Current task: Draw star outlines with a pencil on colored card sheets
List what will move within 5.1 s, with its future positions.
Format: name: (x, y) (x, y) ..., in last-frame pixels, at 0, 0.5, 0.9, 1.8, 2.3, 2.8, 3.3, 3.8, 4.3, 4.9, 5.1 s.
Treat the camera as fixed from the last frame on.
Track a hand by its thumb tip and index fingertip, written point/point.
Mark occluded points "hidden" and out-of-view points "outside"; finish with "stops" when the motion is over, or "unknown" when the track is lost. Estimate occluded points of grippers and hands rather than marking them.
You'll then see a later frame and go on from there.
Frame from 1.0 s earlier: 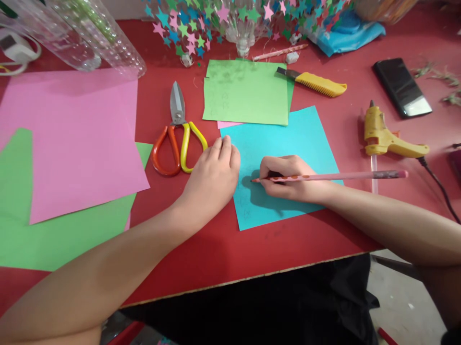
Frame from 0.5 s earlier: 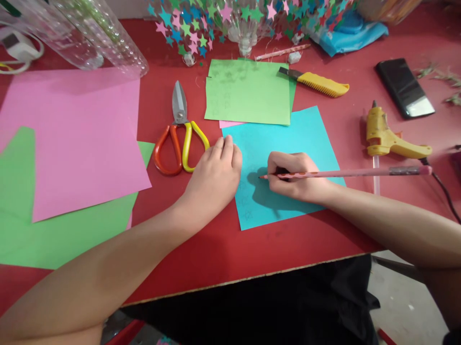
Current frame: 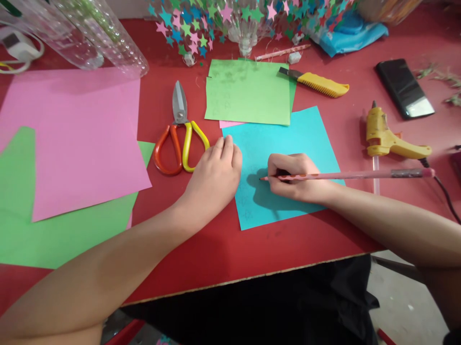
pink pencil: (346, 175) (341, 185) (362, 160) (330, 178) (334, 178) (341, 172) (340, 170) (332, 181) (329, 185) (344, 178) (347, 177)
right hand: (274, 179)/(279, 183) (273, 187)/(277, 191) (272, 166)/(278, 173) (267, 193)/(271, 195) (264, 184)/(271, 188) (271, 190)/(277, 191) (272, 191)/(279, 193) (264, 193)/(270, 195) (264, 191)/(268, 195) (271, 187)/(277, 190) (271, 186)/(277, 189)

